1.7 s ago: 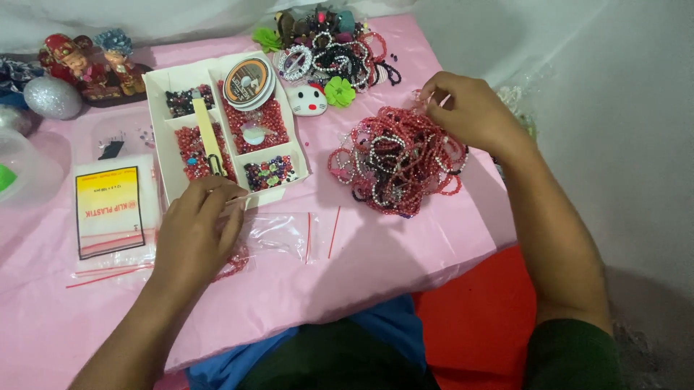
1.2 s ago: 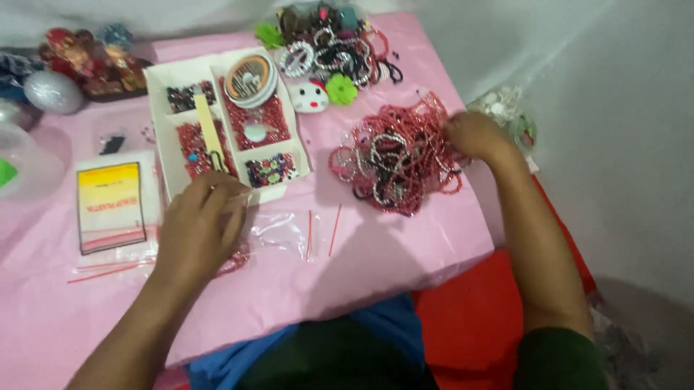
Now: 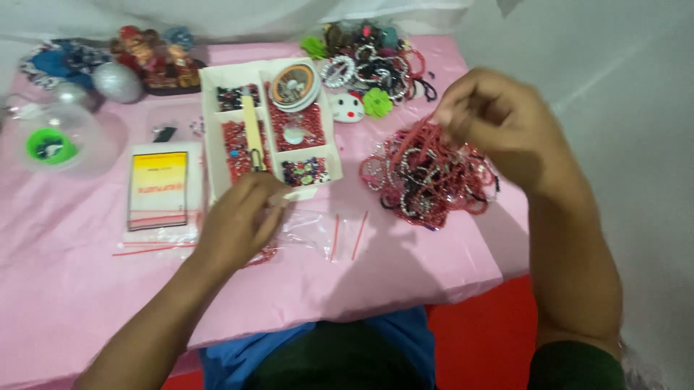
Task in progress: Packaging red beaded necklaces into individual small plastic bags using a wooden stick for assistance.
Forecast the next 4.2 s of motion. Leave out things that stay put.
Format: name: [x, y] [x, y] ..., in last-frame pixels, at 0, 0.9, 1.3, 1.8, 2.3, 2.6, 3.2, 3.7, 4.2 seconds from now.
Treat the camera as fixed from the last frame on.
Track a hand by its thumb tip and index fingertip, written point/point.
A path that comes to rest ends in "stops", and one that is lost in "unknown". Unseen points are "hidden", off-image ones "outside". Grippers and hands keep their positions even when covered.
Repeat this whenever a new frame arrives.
red beaded necklace: [418, 136] [320, 181] [292, 218] [290, 219] [291, 217] [286, 201] [276, 207] [275, 206] [283, 207]
cream-colored utility knife: [253, 132] [253, 132] [253, 132] [253, 132] [253, 132] [253, 132] [249, 120] [254, 99] [312, 159]
left hand: [289, 205]/[286, 186] [275, 204]/[291, 188] [289, 215]/[297, 204] [298, 220]/[302, 207] [299, 223]/[301, 210] [270, 190]/[270, 181] [268, 193]/[268, 186] [261, 192]/[261, 186] [272, 193]/[270, 188]
right hand: [444, 117]/[442, 117] [357, 135]/[356, 142] [314, 208]/[293, 175] [306, 215]/[300, 206] [306, 213]/[300, 205] [303, 207]/[303, 198] [241, 154]/[263, 132] [266, 111]/[259, 121] [328, 173]/[317, 183]

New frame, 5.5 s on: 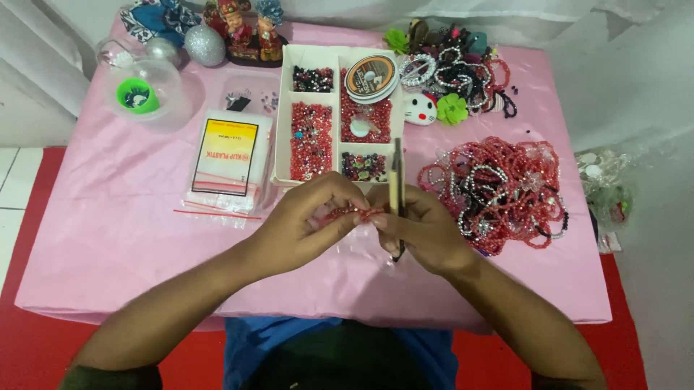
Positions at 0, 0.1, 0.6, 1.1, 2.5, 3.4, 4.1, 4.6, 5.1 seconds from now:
red beaded necklace: [349, 216] [353, 217] [378, 204] [380, 236] [385, 253] [388, 219] [405, 223] [401, 220] [388, 222]
cream-colored utility knife: [397, 202] [410, 196] [492, 162] [458, 201] [483, 226] [488, 189] [467, 187] [484, 185] [482, 206]
left hand: [366, 216]/[372, 203] [367, 220]/[371, 207] [387, 213]/[395, 201] [398, 255]/[404, 235] [395, 245]/[404, 255] [390, 224]/[381, 210] [406, 222]/[397, 206] [403, 214]/[393, 205] [385, 209]/[381, 214]
right hand: [371, 217]/[369, 206] [381, 218]/[378, 205] [438, 210]/[431, 206] [422, 234]/[410, 234] [427, 235]/[412, 230] [423, 215]/[413, 222] [422, 201]/[419, 213] [427, 204]/[412, 203] [415, 214]/[406, 215]

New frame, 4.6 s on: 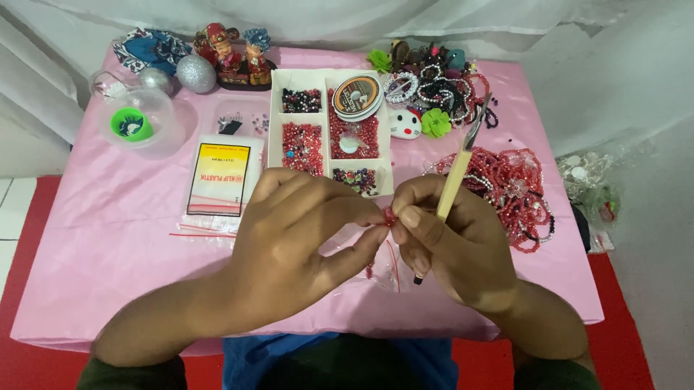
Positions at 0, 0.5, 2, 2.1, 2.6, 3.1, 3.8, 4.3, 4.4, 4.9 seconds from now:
red beaded necklace: [384, 227] [371, 230] [375, 229] [372, 250] [370, 227] [372, 228] [371, 225] [365, 238] [371, 223] [368, 242]
cream-colored utility knife: [451, 191] [449, 210] [438, 229] [431, 216] [425, 218] [437, 213] [447, 227] [449, 236] [446, 238] [432, 248]
left hand: [385, 222]/[375, 214] [368, 218]/[364, 223] [365, 218]/[358, 224] [364, 217]/[356, 224] [366, 216]/[362, 215] [363, 214]/[359, 222] [362, 226]/[358, 228] [364, 225]/[357, 225] [359, 224]/[355, 226] [370, 218]/[358, 217]
right hand: [409, 211]/[395, 211] [397, 222]/[389, 223] [392, 235]/[395, 235] [393, 230]/[390, 231] [382, 226]/[384, 227] [392, 231]/[392, 236] [384, 232]/[384, 219] [388, 222]/[384, 214] [385, 222]/[384, 214] [385, 216]/[382, 208]

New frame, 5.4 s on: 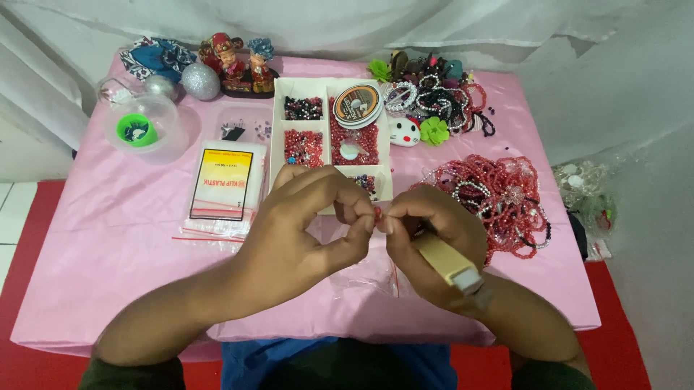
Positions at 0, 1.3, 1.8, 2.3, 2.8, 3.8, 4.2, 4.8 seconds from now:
red beaded necklace: [377, 218] [373, 245] [374, 256] [371, 261] [371, 259] [367, 242] [367, 244] [364, 237]
cream-colored utility knife: [447, 261] [463, 217] [470, 216] [465, 215] [471, 241] [454, 244] [465, 205] [472, 201]
left hand: [372, 221]/[364, 220] [373, 228]/[366, 224] [376, 235]/[383, 209] [378, 251]/[377, 222] [374, 240]/[377, 222] [373, 218]/[365, 208] [373, 224]/[371, 204] [368, 219]/[371, 205]
right hand: [387, 218]/[388, 222] [392, 228]/[381, 222] [397, 233]/[378, 219] [392, 232]/[379, 236] [401, 233]/[386, 225] [390, 213]/[381, 210] [395, 211]/[385, 218] [407, 206]/[397, 200]

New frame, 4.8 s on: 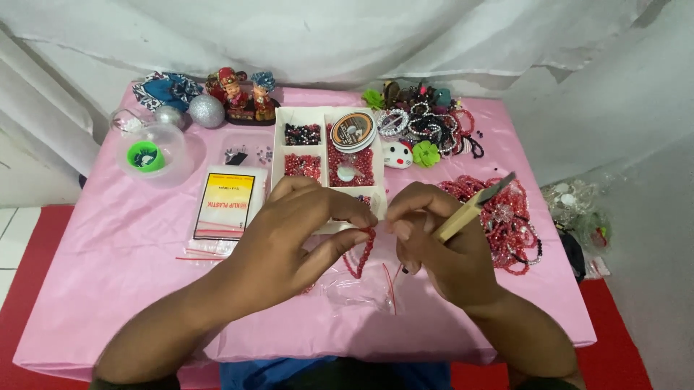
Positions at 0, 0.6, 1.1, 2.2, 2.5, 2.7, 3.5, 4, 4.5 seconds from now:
red beaded necklace: [360, 253] [359, 259] [360, 268] [351, 250] [352, 259] [354, 253] [353, 265] stops
cream-colored utility knife: [458, 220] [445, 238] [441, 246] [411, 243] [417, 239] [421, 240] [418, 218] [432, 213] [440, 226]
left hand: [363, 237]/[365, 224] [363, 238]/[367, 233] [366, 244]/[366, 225] [355, 226]/[351, 221] [353, 226]/[348, 218] [351, 225]/[353, 217] [352, 230]/[357, 220] [361, 238]/[361, 222] [365, 244]/[366, 230]
right hand: [400, 225]/[390, 220] [383, 241]/[377, 229] [380, 245]/[375, 236] [366, 239]/[366, 231] [368, 241]/[367, 233] [369, 244]/[367, 235] [377, 238]/[364, 240] [376, 243]/[367, 239] [379, 245]/[377, 248]

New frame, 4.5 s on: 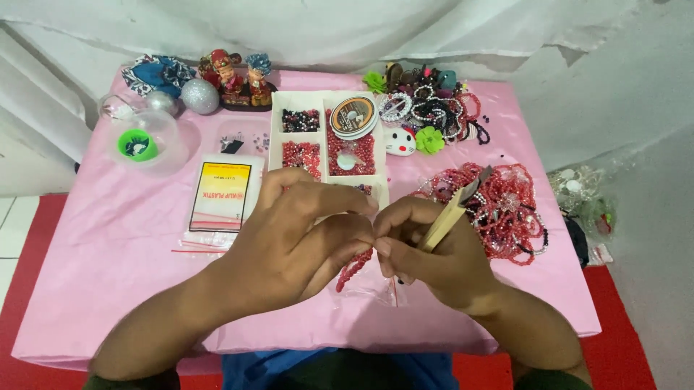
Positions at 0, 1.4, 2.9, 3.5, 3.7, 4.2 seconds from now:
red beaded necklace: [355, 268] [360, 261] [337, 236] [338, 238] [336, 238] [313, 220]
cream-colored utility knife: [446, 221] [451, 218] [447, 260] [450, 244] [450, 244] [402, 239]
left hand: [365, 241]/[366, 226] [361, 229]/[357, 219] [355, 246]/[366, 241] [358, 252]/[364, 244] [358, 248]/[365, 242] [328, 224]/[341, 225]
right hand: [380, 241]/[379, 243] [385, 232]/[382, 237] [384, 240]/[382, 238] [382, 238]/[379, 237] [383, 240]/[382, 239] [400, 238]/[370, 247]

